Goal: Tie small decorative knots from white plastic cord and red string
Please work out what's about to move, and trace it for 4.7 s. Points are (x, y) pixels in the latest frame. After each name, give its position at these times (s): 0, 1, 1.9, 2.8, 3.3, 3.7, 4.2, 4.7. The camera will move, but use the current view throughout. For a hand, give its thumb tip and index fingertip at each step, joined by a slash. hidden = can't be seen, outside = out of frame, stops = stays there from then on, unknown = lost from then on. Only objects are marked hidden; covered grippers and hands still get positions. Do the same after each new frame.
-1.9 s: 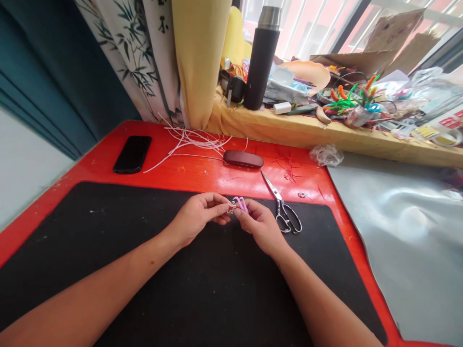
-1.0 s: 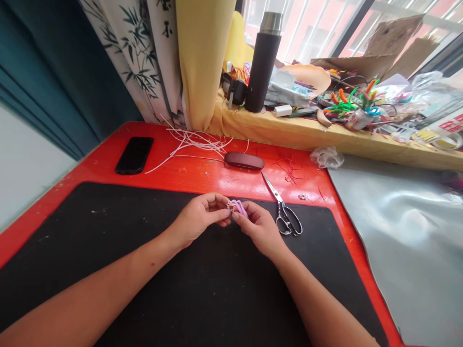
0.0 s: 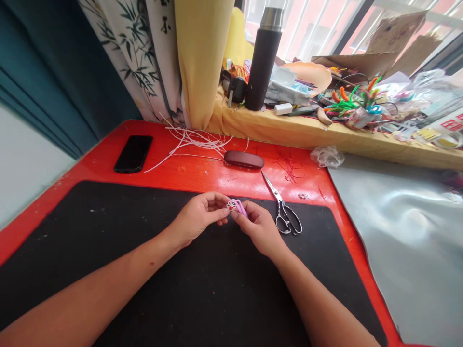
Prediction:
small white cord knot: (231, 204) (232, 208) (228, 178) (303, 192) (305, 191) (306, 191) (305, 194) (310, 193)
pink curved tweezers: (240, 208) (240, 209) (227, 219) hidden hidden hidden hidden hidden
left hand: (234, 212)/(230, 205) (235, 213)/(231, 210) (232, 181)/(226, 176) (304, 188)/(308, 189) (304, 186)/(308, 187) (306, 188)/(308, 189) (304, 189)/(307, 190) (306, 179)/(307, 179)
right hand: (231, 211)/(235, 218) (231, 212)/(235, 218) (221, 223)/(220, 229) (214, 228)/(213, 227) (216, 228)/(213, 229) (215, 228)/(213, 227) (214, 229)/(212, 226) (217, 235)/(215, 233)

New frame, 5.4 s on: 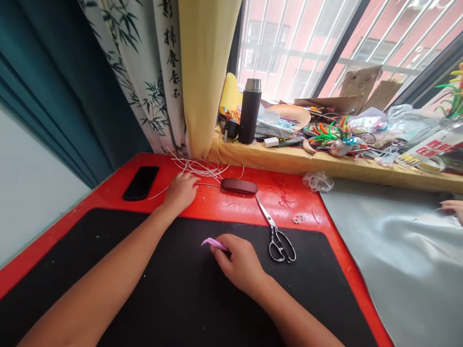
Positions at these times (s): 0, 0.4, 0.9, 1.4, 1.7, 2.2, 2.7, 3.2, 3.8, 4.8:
pink curved tweezers: (216, 244) (235, 224) (240, 217) (245, 219) stops
length of white plastic cord: (205, 184) (205, 184) (201, 184) (215, 212) (230, 231) (220, 259) (250, 234) (250, 222) (245, 221) (210, 230)
left hand: (196, 186)/(199, 181) (198, 183)/(200, 179) (192, 182)/(194, 185) (209, 213)/(207, 218) (227, 234)/(226, 237) (235, 252)/(230, 258) (236, 266)/(232, 270) (222, 242)/(220, 247) (218, 235)/(214, 241) (197, 200)/(194, 204)
right hand: (215, 248)/(213, 252) (235, 225)/(231, 227) (239, 220)/(238, 215) (245, 216)/(243, 211) (232, 223)/(230, 233) (242, 216)/(235, 228) (271, 201)/(262, 210) (277, 200)/(267, 207) (277, 201)/(268, 206) (231, 231)/(226, 235)

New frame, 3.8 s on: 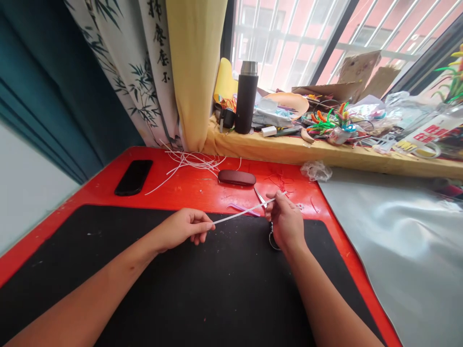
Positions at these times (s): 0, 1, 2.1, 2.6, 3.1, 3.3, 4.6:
length of white plastic cord: (245, 211) (209, 222) (222, 251) (224, 245) stops
left hand: (217, 227)/(212, 233) (194, 192)/(191, 196) (221, 215)/(214, 221) (225, 223)/(225, 230) (224, 223)/(227, 227) stops
right hand: (277, 190)/(267, 196) (230, 221)/(225, 226) (217, 232)/(218, 241) stops

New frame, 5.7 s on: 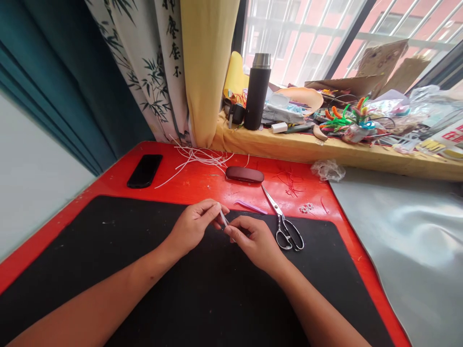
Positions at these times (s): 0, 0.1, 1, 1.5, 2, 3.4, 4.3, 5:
length of white plastic cord: (225, 222) (223, 219) (217, 210) (217, 211) (215, 207) (217, 212) stops
left hand: (224, 206)/(229, 215) (220, 202)/(225, 210) (206, 188)/(210, 196) (207, 188)/(212, 196) (201, 186)/(207, 192) (207, 192)/(215, 197) (200, 186)/(208, 193) (202, 187)/(208, 195)
right hand: (226, 228)/(227, 237) (227, 228)/(226, 233) (228, 224)/(229, 229) (227, 224)/(226, 231) (233, 217)/(229, 210) (222, 225)/(221, 232) (227, 220)/(221, 229) (224, 224)/(222, 232)

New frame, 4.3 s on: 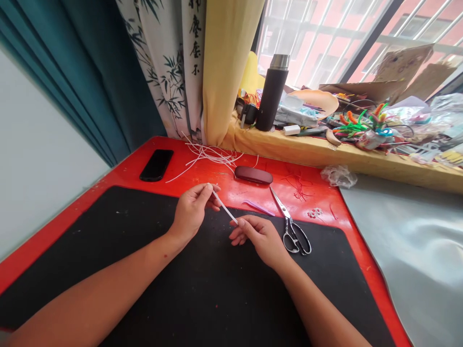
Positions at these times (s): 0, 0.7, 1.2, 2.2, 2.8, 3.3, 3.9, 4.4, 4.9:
length of white plastic cord: (226, 208) (224, 209) (225, 209) (225, 208) (227, 208) (236, 217) (232, 211) (232, 212) (237, 218)
left hand: (213, 183)/(219, 190) (214, 184)/(219, 192) (214, 184)/(219, 192) (216, 186)/(220, 192) (220, 187)/(224, 194) (229, 196)/(232, 204) stops

